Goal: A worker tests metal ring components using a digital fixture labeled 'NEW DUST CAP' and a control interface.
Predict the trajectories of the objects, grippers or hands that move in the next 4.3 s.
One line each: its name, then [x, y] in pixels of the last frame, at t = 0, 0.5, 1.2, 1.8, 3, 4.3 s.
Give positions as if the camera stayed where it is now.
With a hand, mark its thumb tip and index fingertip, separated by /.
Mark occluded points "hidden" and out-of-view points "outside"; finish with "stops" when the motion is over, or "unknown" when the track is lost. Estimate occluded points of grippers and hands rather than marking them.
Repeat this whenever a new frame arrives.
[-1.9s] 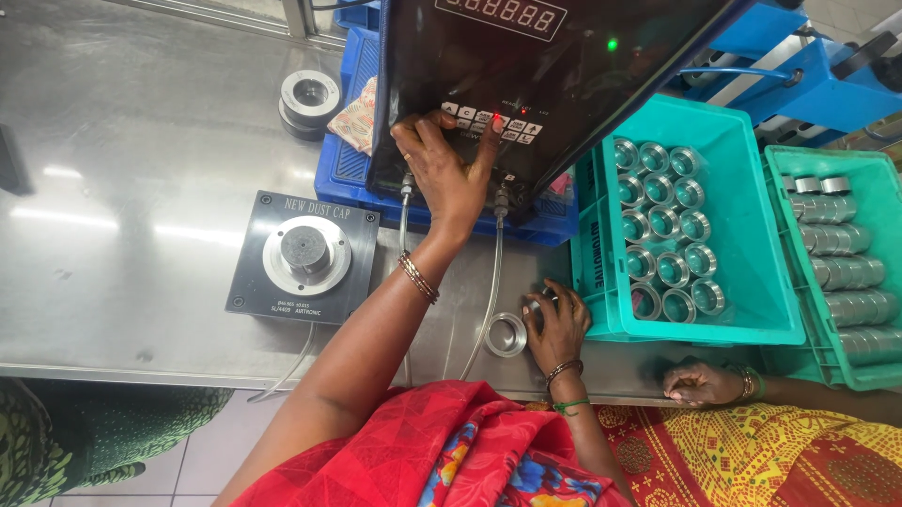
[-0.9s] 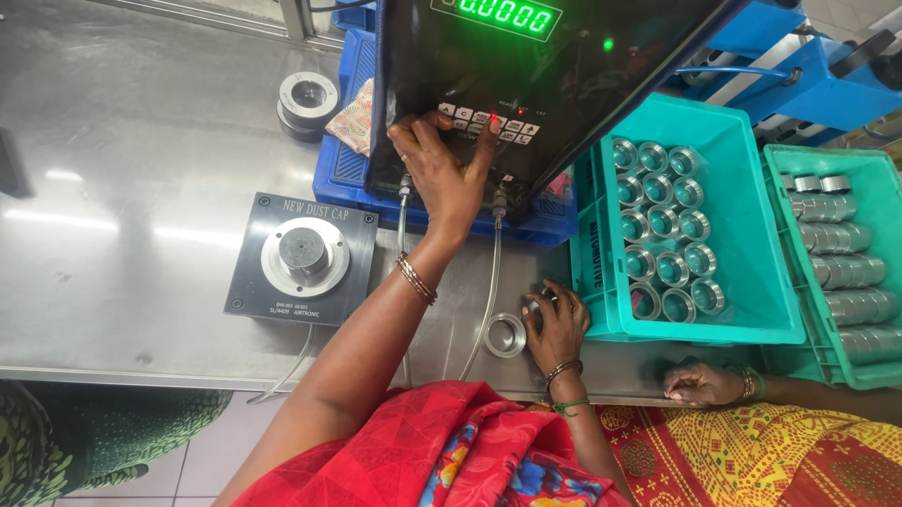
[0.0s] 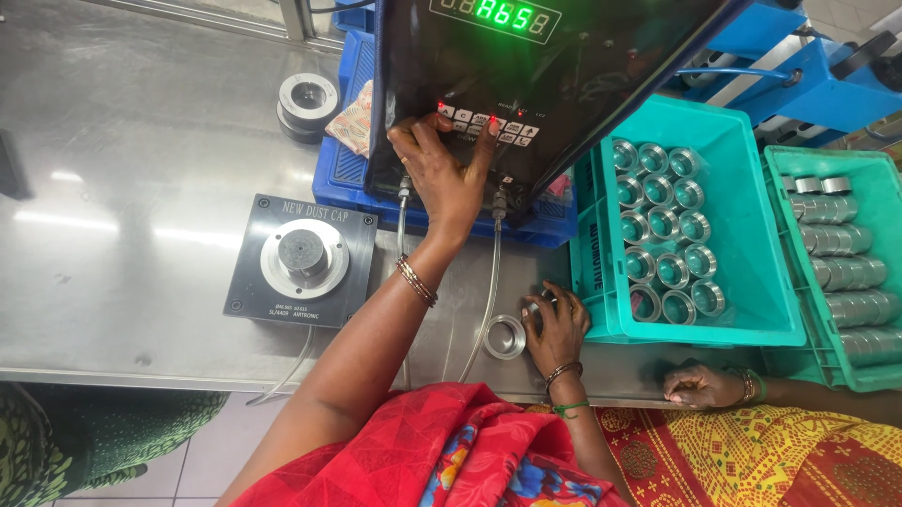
left hand: [497, 128]/[444, 126] [496, 128]/[446, 130] [488, 134]/[443, 132] [493, 136]/[448, 131] [510, 157]/[471, 148] [254, 165]/[203, 125]

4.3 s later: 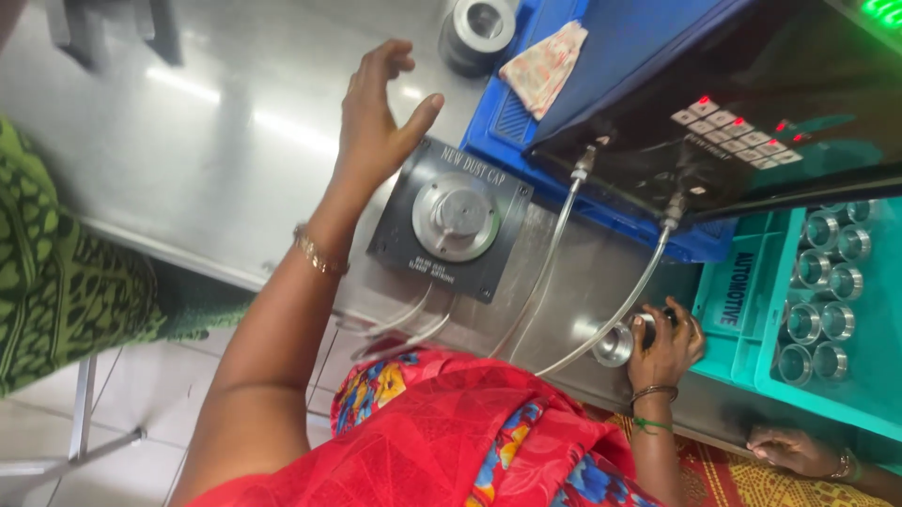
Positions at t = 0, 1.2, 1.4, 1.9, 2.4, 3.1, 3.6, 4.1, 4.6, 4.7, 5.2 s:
steel master ring gauge: [483, 23] [392, 85] [368, 89] stops
steel master ring gauge: [469, 51] [469, 51] [469, 51] [448, 70] [445, 162] [467, 200] stops
left hand: [439, 102]/[405, 46] [412, 127]/[378, 58] [392, 129]/[359, 63] [457, 105]/[455, 35] [466, 204]/[420, 112] [482, 235]/[467, 164] [698, 168]/[685, 53] [693, 117]/[684, 21] [702, 121]/[685, 24] stops

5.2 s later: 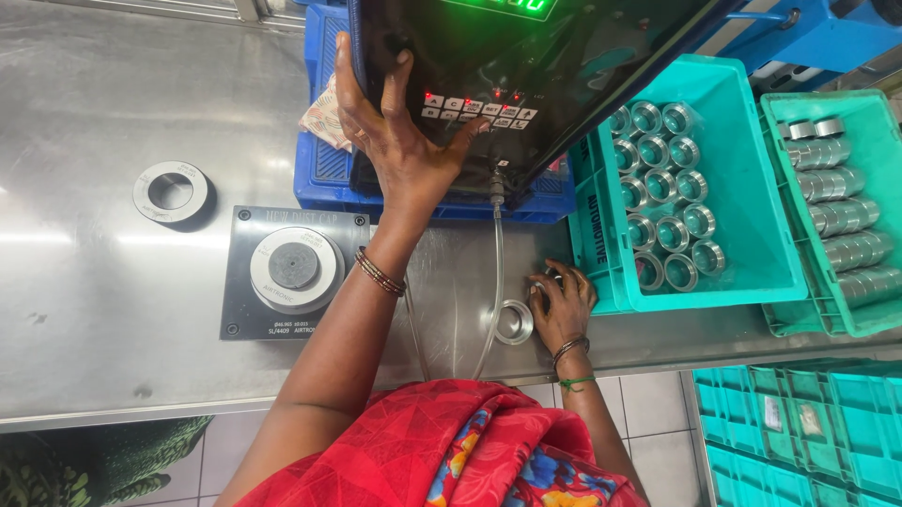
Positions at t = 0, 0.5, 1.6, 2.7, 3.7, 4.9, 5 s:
steel master ring gauge: [171, 192] [171, 192] [171, 192] [171, 192] [171, 192] [164, 213] [154, 224]
steel master ring gauge: [292, 268] [292, 268] [292, 268] [292, 268] [273, 239] [217, 129] [217, 129]
left hand: [484, 117]/[400, 58] [483, 121]/[404, 56] [483, 124]/[403, 59] [473, 128]/[397, 67] [318, 272]/[259, 194] [209, 211]/[146, 187] [192, 208]/[139, 201]
right hand: [534, 293]/[532, 281] [534, 293]/[532, 281] [533, 294]/[530, 282] [532, 296]/[531, 285] [530, 296]/[529, 284] [457, 199]/[470, 159] [464, 215]/[475, 175]

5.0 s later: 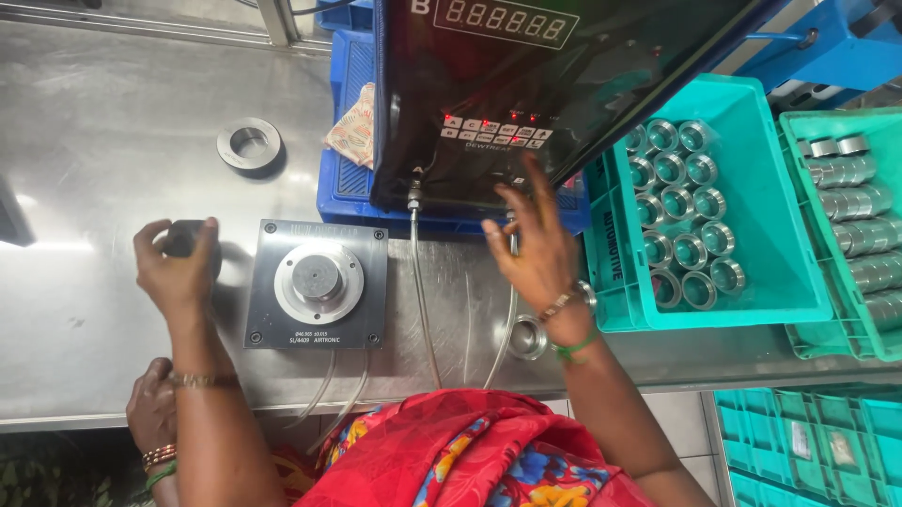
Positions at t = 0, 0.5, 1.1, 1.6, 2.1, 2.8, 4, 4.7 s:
steel master ring gauge: [187, 242] [324, 278] [322, 281] stops
left hand: [222, 226]/[172, 220] [357, 290]/[324, 253] [353, 317]/[326, 259] [245, 212]/[281, 208] [250, 212]/[287, 219] [258, 210]/[291, 220] stops
right hand: [484, 231]/[495, 193] [554, 304]/[555, 300] stops

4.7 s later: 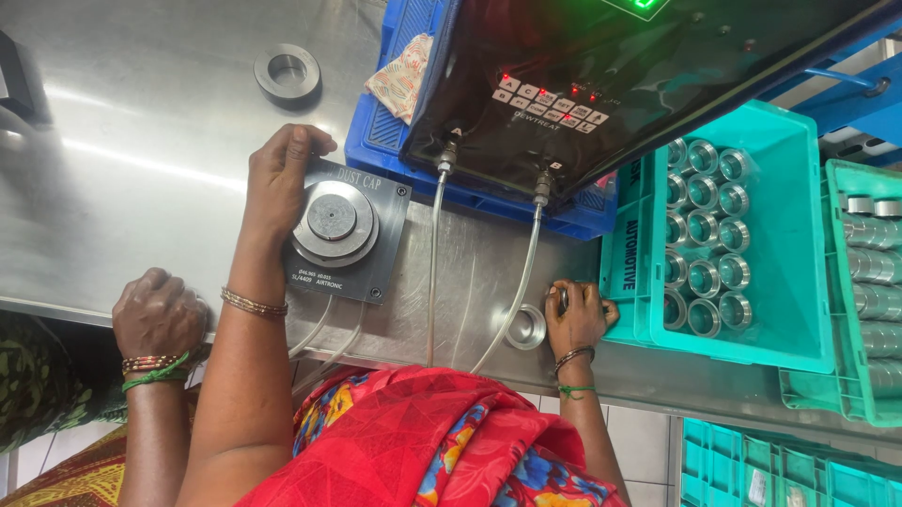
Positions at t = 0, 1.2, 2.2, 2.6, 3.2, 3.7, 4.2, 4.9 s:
steel master ring gauge: [333, 220] [333, 220] [333, 220] [333, 220] [333, 220] [344, 218] [271, 73] [285, 59]
left hand: [301, 126]/[327, 147] [552, 117]/[488, 38] [550, 115]/[498, 51] [550, 118]/[501, 50] [407, 242]/[348, 166] [382, 254]/[348, 179] [315, 99]/[249, 38] [325, 97]/[285, 23]
right hand: [552, 292]/[556, 287] [555, 291]/[558, 284] [556, 291]/[560, 286] [556, 292]/[560, 286] [549, 296]/[555, 289] [538, 297]/[567, 275] [543, 299]/[576, 274] [543, 305]/[576, 274]

